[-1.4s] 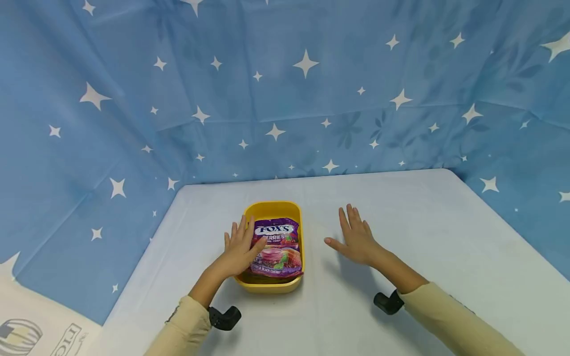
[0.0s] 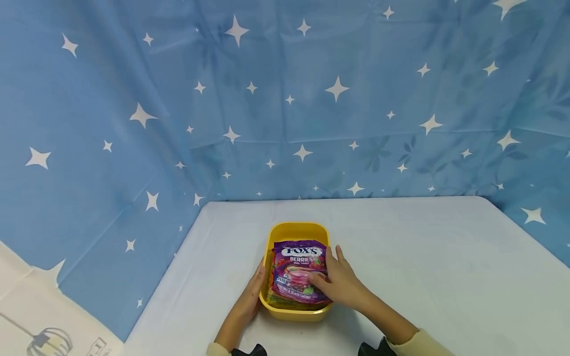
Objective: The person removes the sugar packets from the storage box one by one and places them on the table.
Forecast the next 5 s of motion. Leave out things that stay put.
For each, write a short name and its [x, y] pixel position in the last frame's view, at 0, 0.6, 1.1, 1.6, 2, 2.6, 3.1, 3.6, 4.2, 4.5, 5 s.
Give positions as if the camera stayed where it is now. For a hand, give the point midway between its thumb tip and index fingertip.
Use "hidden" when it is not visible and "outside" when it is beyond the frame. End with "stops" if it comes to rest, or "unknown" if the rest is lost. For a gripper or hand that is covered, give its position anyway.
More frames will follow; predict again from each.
purple Fox's Berries candy packet: [299, 271] [295, 272] [293, 272] [292, 272] [292, 270] [294, 271] [296, 271] [300, 271] [344, 249] [354, 249] [364, 250]
right hand: [323, 262] [315, 267] [313, 267] [313, 269] [315, 268] [316, 268] [319, 267] [326, 266] [370, 250] [380, 249] [390, 251]

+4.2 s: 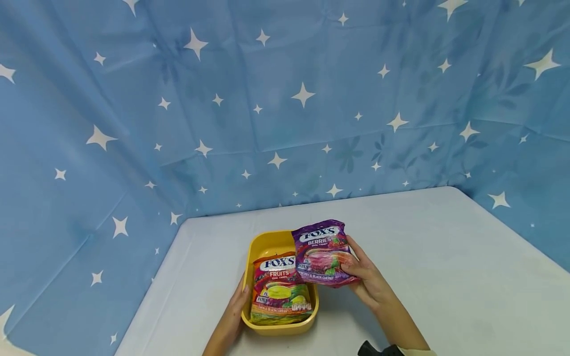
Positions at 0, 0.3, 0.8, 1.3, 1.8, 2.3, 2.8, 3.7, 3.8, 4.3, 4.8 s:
purple Fox's Berries candy packet: [323, 253] [334, 252] [344, 252] [342, 257] [341, 259] [341, 259] stops
right hand: [347, 252] [358, 250] [367, 251] [364, 255] [364, 258] [363, 259] [366, 260] [369, 262] [369, 263] [367, 261] [360, 255]

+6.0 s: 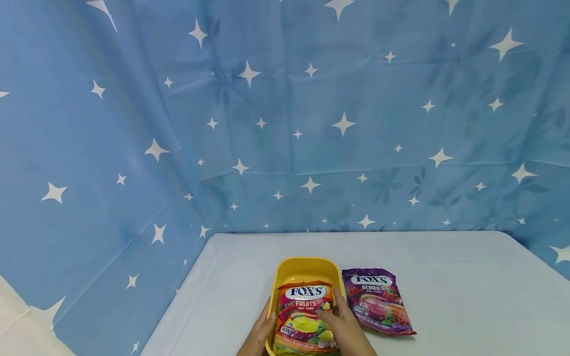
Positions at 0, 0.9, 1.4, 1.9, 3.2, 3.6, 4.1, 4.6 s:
right hand: [331, 298] [320, 302] [319, 304] [317, 305] [324, 303] stops

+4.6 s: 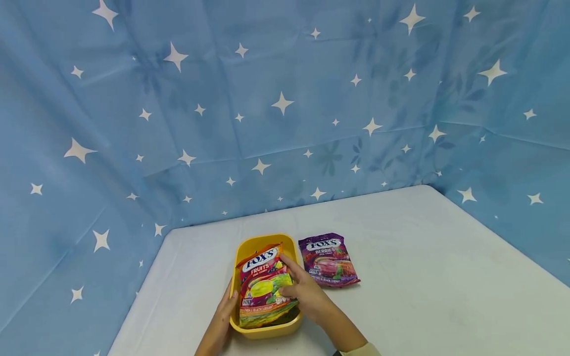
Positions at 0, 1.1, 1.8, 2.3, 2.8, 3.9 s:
orange Fox's Fruits candy packet: [265, 285] [362, 243] [386, 248] stops
right hand: [284, 273] [386, 238] [412, 245] [409, 245] [419, 247] [427, 249]

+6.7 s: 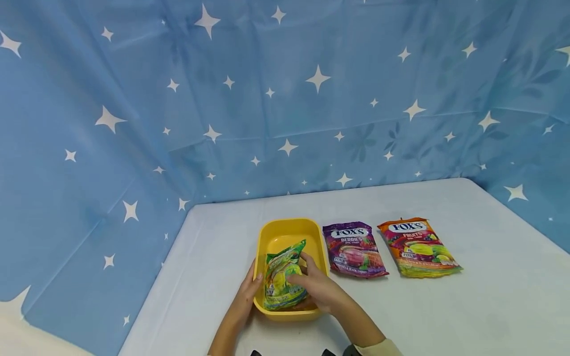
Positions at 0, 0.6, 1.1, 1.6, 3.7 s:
green Fox's Spring Tea candy packet: [286, 277] [284, 275] [284, 267] [287, 260] [418, 321]
right hand: [297, 266] [300, 266] [302, 262] [309, 258] [450, 321]

